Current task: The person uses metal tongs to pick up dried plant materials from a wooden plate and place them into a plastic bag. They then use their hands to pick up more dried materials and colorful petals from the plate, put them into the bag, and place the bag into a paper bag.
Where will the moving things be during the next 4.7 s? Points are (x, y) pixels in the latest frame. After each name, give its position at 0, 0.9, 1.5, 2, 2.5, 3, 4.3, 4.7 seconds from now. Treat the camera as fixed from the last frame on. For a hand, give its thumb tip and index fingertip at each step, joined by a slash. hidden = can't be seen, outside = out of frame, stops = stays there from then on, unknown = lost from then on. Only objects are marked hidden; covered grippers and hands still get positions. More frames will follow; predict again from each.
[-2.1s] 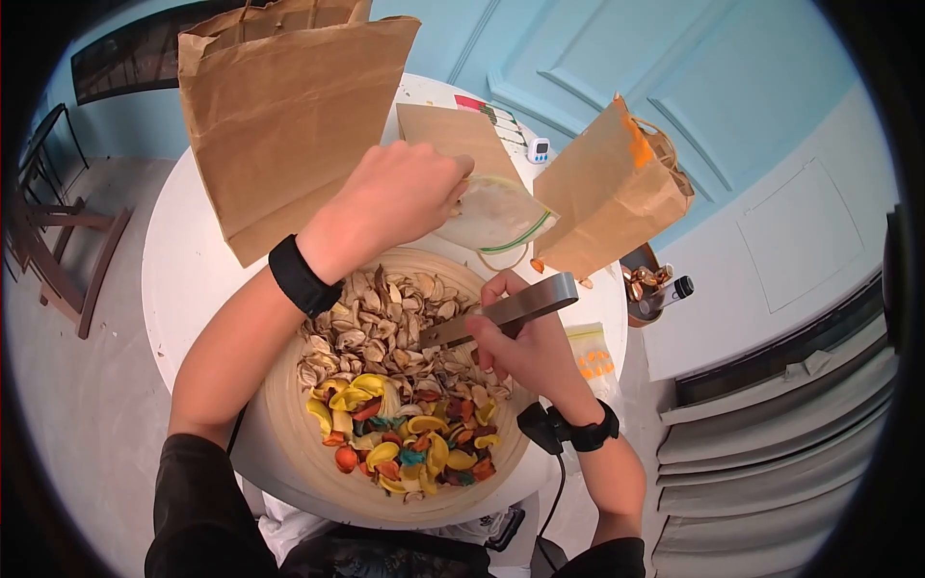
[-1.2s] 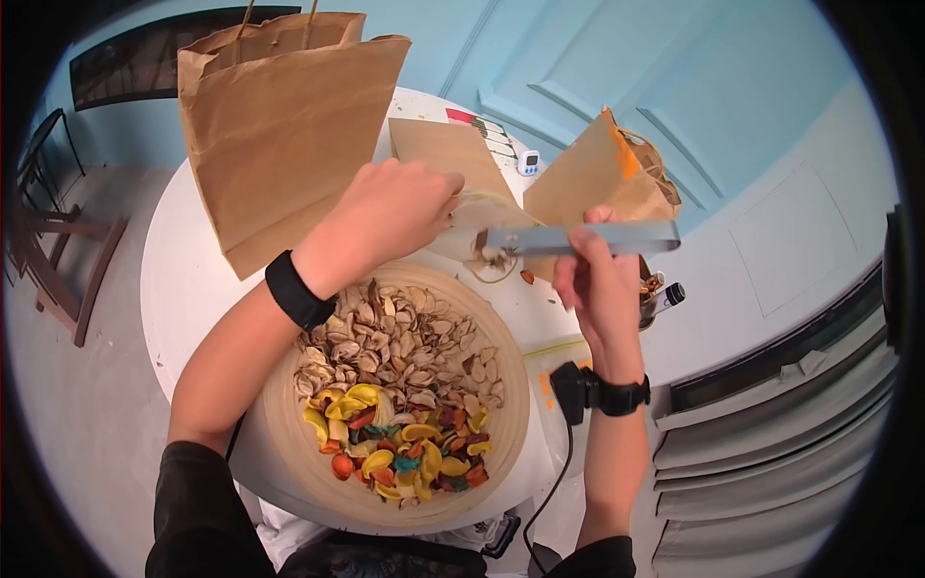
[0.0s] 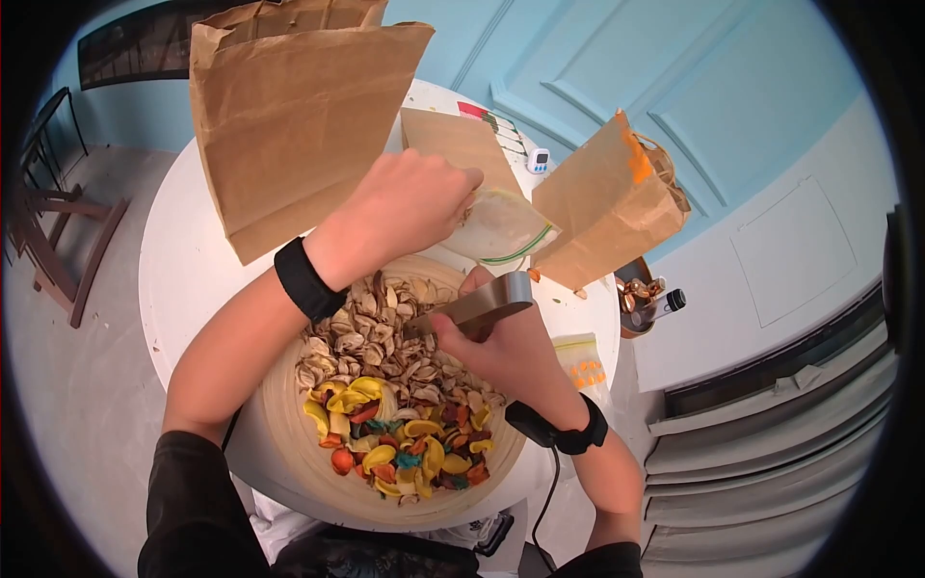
metal tongs: (470, 308) (533, 290) (594, 237) (626, 336) (605, 300) (542, 320) (334, 250) (347, 256)
clear zip bag with white dots and orange print: (499, 228) (497, 230) (490, 229) (501, 230) (503, 230) (504, 240) (503, 255) (493, 262)
flat clear zip bag with orange print: (584, 376) (584, 376) (584, 376) (567, 393) (548, 347) stops
left hand: (464, 191)/(451, 192) (466, 196)/(452, 194) (464, 192)/(451, 192) (467, 193)/(452, 194) (466, 193)/(451, 194) (475, 207)/(465, 200) (358, 309)/(358, 223) (363, 312)/(360, 236)
right hand: (437, 321)/(470, 313) (513, 285)/(532, 279) (584, 225)/(600, 235) (591, 339)/(609, 351) (595, 292)/(604, 305) (511, 321)/(547, 324) (538, 291)/(541, 246) (521, 299)/(528, 252)

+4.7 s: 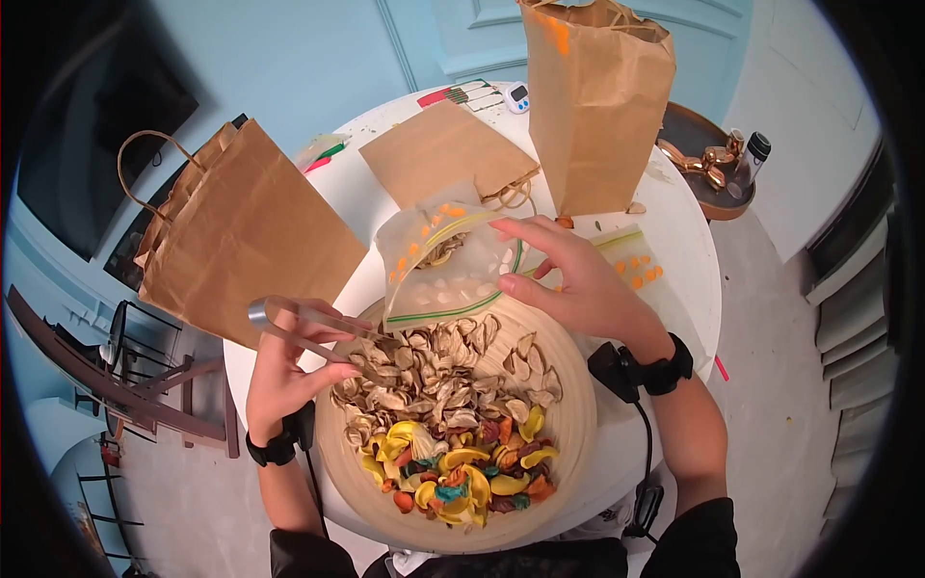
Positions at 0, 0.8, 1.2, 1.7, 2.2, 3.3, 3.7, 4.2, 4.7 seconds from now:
metal tongs: (318, 335) (278, 347) (261, 372) (282, 335) (247, 401) (283, 346) (286, 292) (324, 286) (320, 307)
clear zip bag with white dots and orange print: (448, 263) (439, 267) (433, 271) (388, 272) (411, 248) (415, 258) (423, 257) (429, 287) (425, 289)
left hand: (358, 371)/(322, 312) (330, 372)/(284, 330) (306, 386)/(242, 343) (326, 348)/(265, 311) (303, 440)/(233, 365) (331, 373)/(293, 322) (336, 323)/(285, 255) (372, 337)/(351, 262) (366, 354)/(331, 280)
right hand: (503, 284)/(490, 224) (493, 303)/(483, 241) (489, 348)/(471, 268) (476, 317)/(425, 244) (482, 283)/(463, 204) (481, 291)/(458, 216) (486, 299)/(460, 226) (510, 328)/(455, 291) (518, 321)/(463, 280)

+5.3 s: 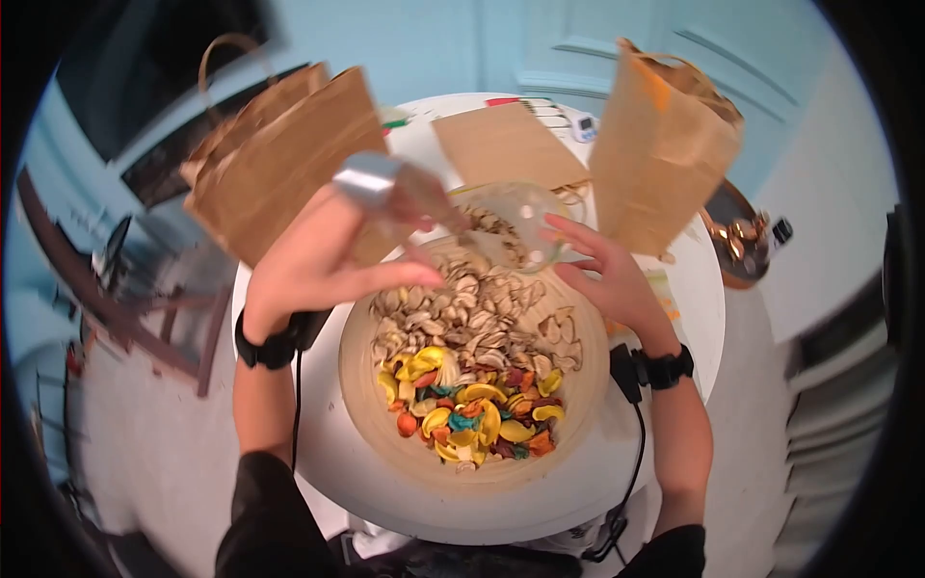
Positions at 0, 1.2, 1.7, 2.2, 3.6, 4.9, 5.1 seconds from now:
metal tongs: (419, 207) (469, 246) (377, 209) (404, 207) (488, 257) (367, 212) (413, 249)
clear zip bag with white dots and orange print: (499, 228) (500, 218) (500, 223) (500, 227) (513, 216) stops
left hand: (428, 288)/(428, 202) (470, 287)/(456, 275) (417, 251)/(392, 195) (459, 254)/(446, 180) (484, 316)/(486, 277) (431, 288)/(422, 205) (419, 323)/(438, 242)
right hand: (557, 269)/(546, 215) (558, 262)/(550, 203) (556, 268)/(549, 210) (561, 268)/(554, 208) (563, 259)/(566, 205) stops

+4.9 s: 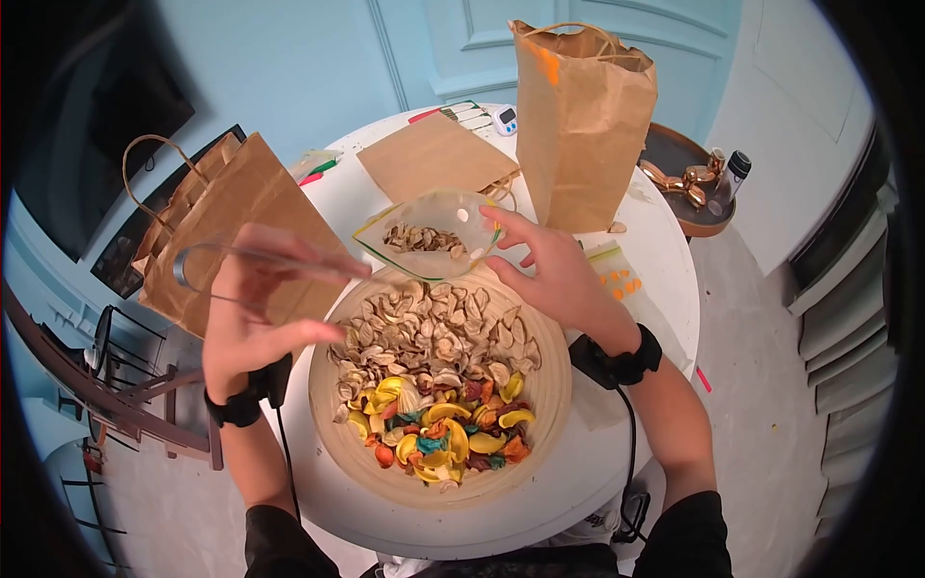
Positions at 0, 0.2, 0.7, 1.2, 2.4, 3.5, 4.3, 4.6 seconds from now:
metal tongs: (272, 280) (331, 298) (380, 291) (379, 286) (327, 293) (387, 292) (286, 258) (347, 307)
left hand: (347, 333)/(317, 261) (355, 363)/(352, 285) (392, 345)/(392, 299) (391, 331)/(389, 297) (365, 353)/(360, 280) (400, 329)/(393, 301) (351, 300)/(298, 218) (387, 368)/(377, 285)

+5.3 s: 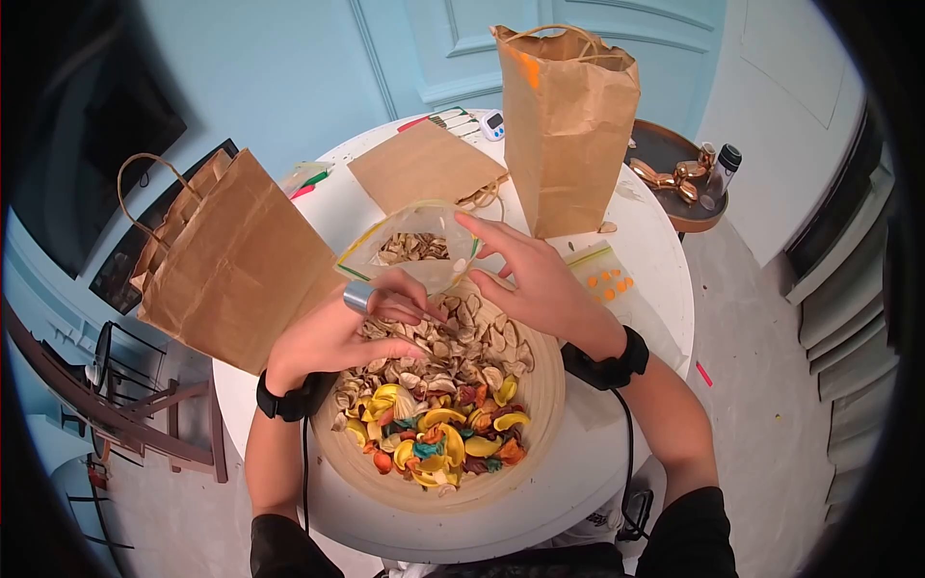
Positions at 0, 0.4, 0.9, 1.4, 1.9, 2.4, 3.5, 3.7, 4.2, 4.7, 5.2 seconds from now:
metal tongs: (393, 318) (399, 326) (301, 287) (295, 311) (379, 311) (400, 320) (410, 327) (398, 318) (389, 330) (414, 338) (327, 307)
left hand: (422, 358)/(420, 313) (419, 360)/(416, 323) (352, 298)/(313, 253) (348, 364)/(327, 295) (398, 355)/(397, 315) (413, 360)/(411, 327) (427, 363)/(413, 339) (420, 356)/(408, 332) (418, 368)/(418, 325) (432, 370)/(437, 337) (378, 329)/(357, 287)

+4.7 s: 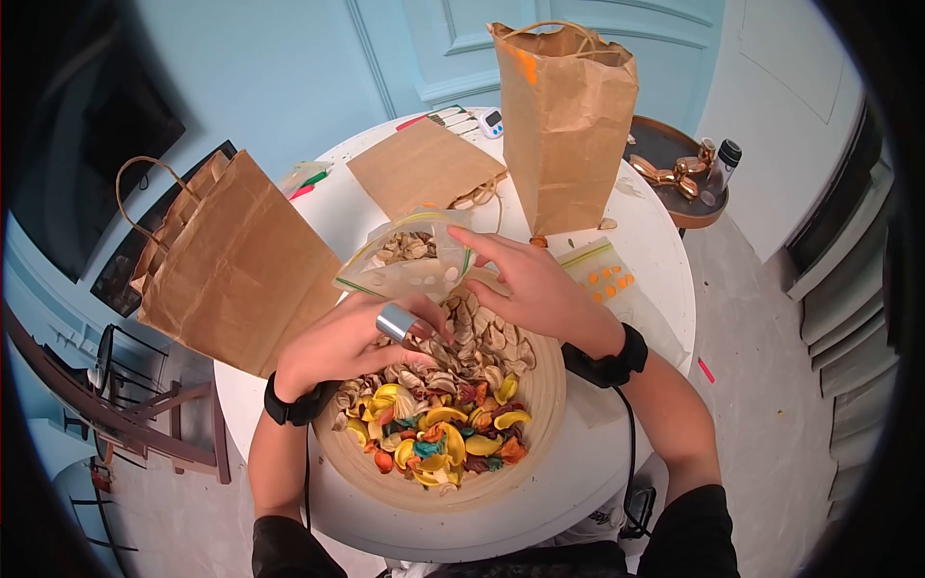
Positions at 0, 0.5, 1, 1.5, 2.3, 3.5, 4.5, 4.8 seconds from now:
metal tongs: (413, 337) (326, 307) (297, 315) (359, 318) (350, 313) (387, 319) (336, 305) (323, 291)
left hand: (432, 369)/(437, 336) (378, 328)/(356, 287) (355, 365)/(336, 295) (373, 362)/(372, 315) (371, 353)/(366, 313) (397, 356)/(397, 305) (365, 336)/(354, 305) (365, 317)/(335, 266)

